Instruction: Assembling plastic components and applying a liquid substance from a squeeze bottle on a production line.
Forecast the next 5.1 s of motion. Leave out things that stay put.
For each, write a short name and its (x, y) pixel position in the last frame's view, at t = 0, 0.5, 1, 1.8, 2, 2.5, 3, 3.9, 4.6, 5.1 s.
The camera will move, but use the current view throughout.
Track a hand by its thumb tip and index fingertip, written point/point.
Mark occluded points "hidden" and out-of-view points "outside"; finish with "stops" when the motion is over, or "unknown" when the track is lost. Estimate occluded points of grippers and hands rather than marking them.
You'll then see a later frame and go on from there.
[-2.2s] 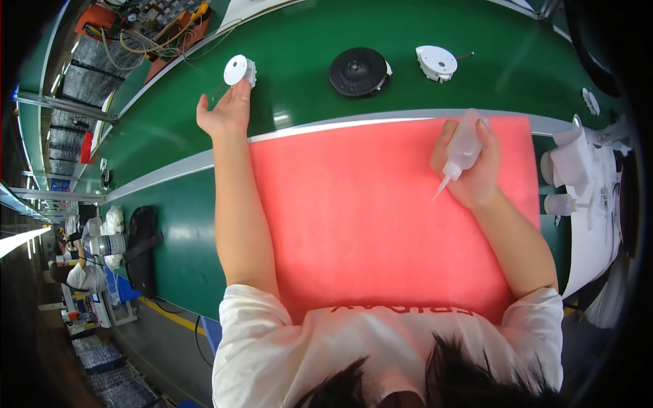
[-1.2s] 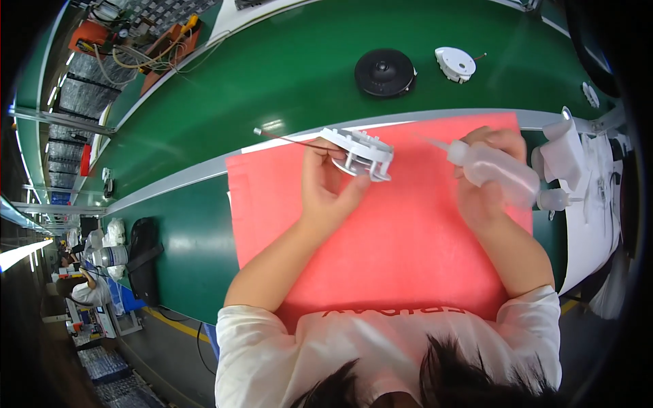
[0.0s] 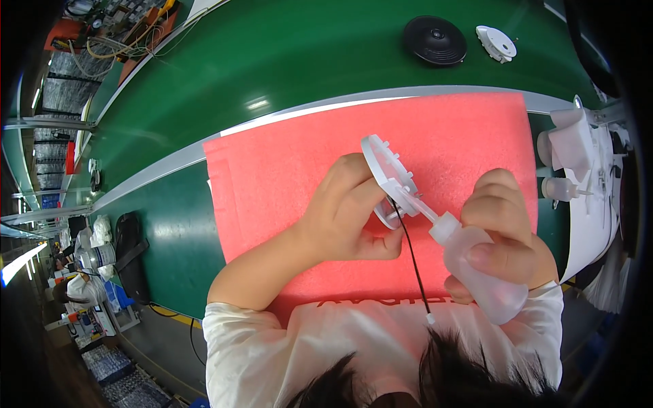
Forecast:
translucent squeeze bottle: (480, 267) (479, 257) (476, 250) (480, 249) (479, 250) (479, 247) (483, 246) (452, 138) (465, 118) (466, 118)
white plastic assembly with wire: (390, 181) (388, 174) (381, 163) (387, 163) (387, 164) (376, 158) (370, 152) (242, 79) (318, 50) (318, 50)
left hand: (386, 217)/(401, 178) (385, 212)/(403, 166) (387, 205)/(367, 136) (330, 148)/(380, 138) (341, 144)/(383, 144) (322, 135)/(394, 136) (315, 132)/(388, 128) (265, 83)/(226, 64) (262, 78)/(238, 70) (265, 75)/(247, 70)
right hand: (436, 282)/(470, 254) (437, 270)/(471, 246) (437, 256)/(466, 235) (441, 260)/(475, 239) (442, 259)/(474, 243) (441, 261)/(469, 245) (445, 260)/(474, 241) (454, 130)/(432, 135) (483, 101)/(446, 105) unknown

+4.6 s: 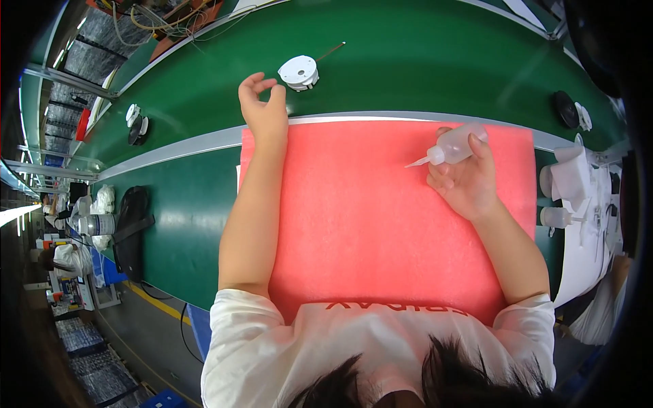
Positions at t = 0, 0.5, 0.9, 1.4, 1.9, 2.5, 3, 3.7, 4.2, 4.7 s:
translucent squeeze bottle: (457, 145) (459, 145) (460, 146) (466, 146) (472, 148) (470, 152) (464, 154) (450, 160) (438, 164) (423, 170)
left hand: (280, 85)/(260, 74) (283, 84)/(268, 76) (278, 81)/(264, 77) (282, 81)/(270, 77) (287, 80)/(276, 75) (288, 83)/(276, 77) (283, 85)/(272, 79) (268, 91)/(258, 85) (257, 96)/(249, 90) (247, 100)/(237, 95)

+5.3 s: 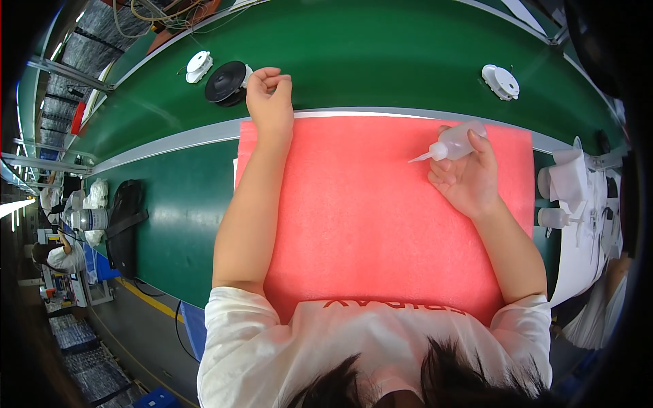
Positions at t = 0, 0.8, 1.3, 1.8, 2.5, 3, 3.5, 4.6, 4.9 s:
translucent squeeze bottle: (457, 141) (441, 147) (434, 150) (441, 153) (449, 157) (457, 160) (461, 156) (530, 210) (523, 220)
white plastic assembly with wire: (199, 66) (199, 66) (199, 66) (199, 66) (199, 66) (274, 44) (297, 32) (460, 136) (478, 141)
left hand: (286, 77)/(276, 70) (269, 84)/(262, 77) (264, 87)/(256, 81) (259, 86)/(254, 83) (266, 86)/(260, 83) (240, 54)/(244, 55) (259, 46)/(274, 47) (429, 178)/(424, 132) (444, 190)/(455, 152)
right hand: (473, 127)/(442, 129) (459, 132)/(425, 136) (451, 134)/(418, 140) unknown

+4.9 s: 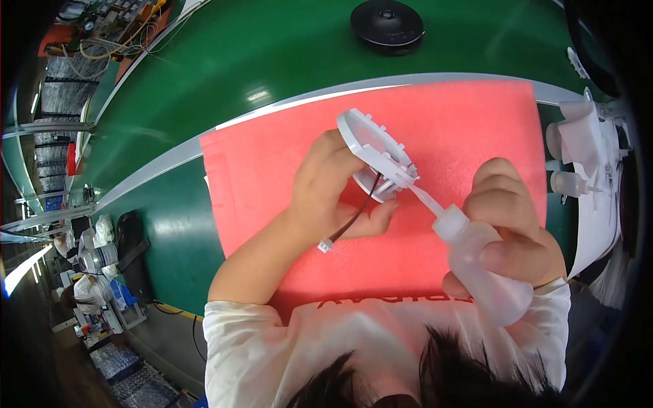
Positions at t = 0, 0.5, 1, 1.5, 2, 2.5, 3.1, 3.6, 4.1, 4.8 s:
translucent squeeze bottle: (485, 265) (494, 245) (517, 228) (534, 216) (546, 214) (554, 201) (558, 192) (576, 177) (531, 83) (507, 77)
white plastic assembly with wire: (377, 155) (402, 159) (417, 141) (429, 126) (447, 118) (455, 121) (453, 108) (460, 90) (448, 96) outside
left hand: (385, 196)/(381, 152) (403, 200)/(409, 163) (415, 185)/(420, 140) (422, 168)/(407, 117) (391, 105)/(417, 106) (388, 97)/(439, 112) (382, 90)/(456, 107) (366, 80)/(436, 75) (460, 145)/(434, 78) (317, 49)/(269, 27)
right hand: (439, 289)/(485, 258) (448, 254)/(489, 232) (477, 225)/(506, 213) (482, 224)/(518, 207) (491, 231)/(537, 215) (500, 224)/(541, 200) (506, 214)/(547, 195) (533, 217)/(567, 173) (536, 80)/(511, 69) (508, 79)/(495, 58)

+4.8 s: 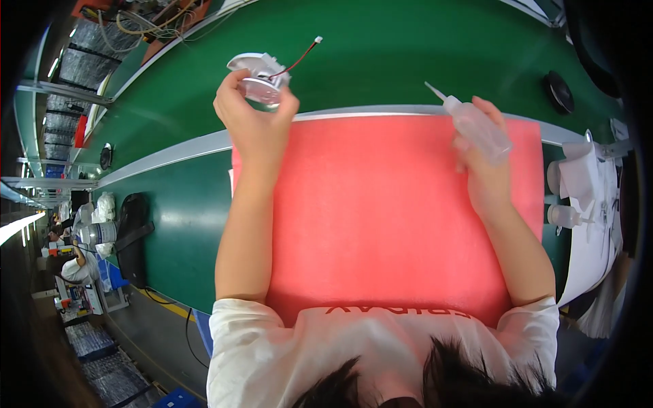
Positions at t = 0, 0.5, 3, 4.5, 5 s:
translucent squeeze bottle: (477, 129) (432, 150) (427, 166) stops
white plastic assembly with wire: (259, 79) (237, 79) hidden hidden hidden
left hand: (290, 91)/(248, 69) (264, 86)/(238, 67) unknown
right hand: (473, 132)/(469, 107) (428, 165)/(449, 98) unknown

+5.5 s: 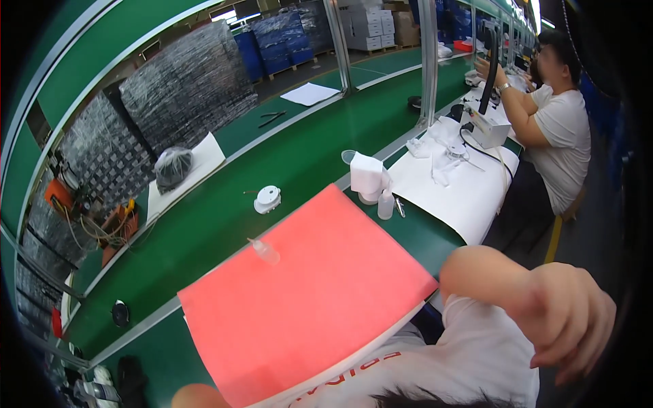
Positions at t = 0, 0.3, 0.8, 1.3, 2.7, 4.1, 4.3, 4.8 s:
right hand: (566, 383)/(574, 372) (513, 350)/(499, 363) (290, 250)/(278, 246) (284, 263)/(280, 252) (277, 269)/(275, 257) (271, 265)/(265, 249) (271, 265)/(265, 250) (274, 249)/(267, 219)

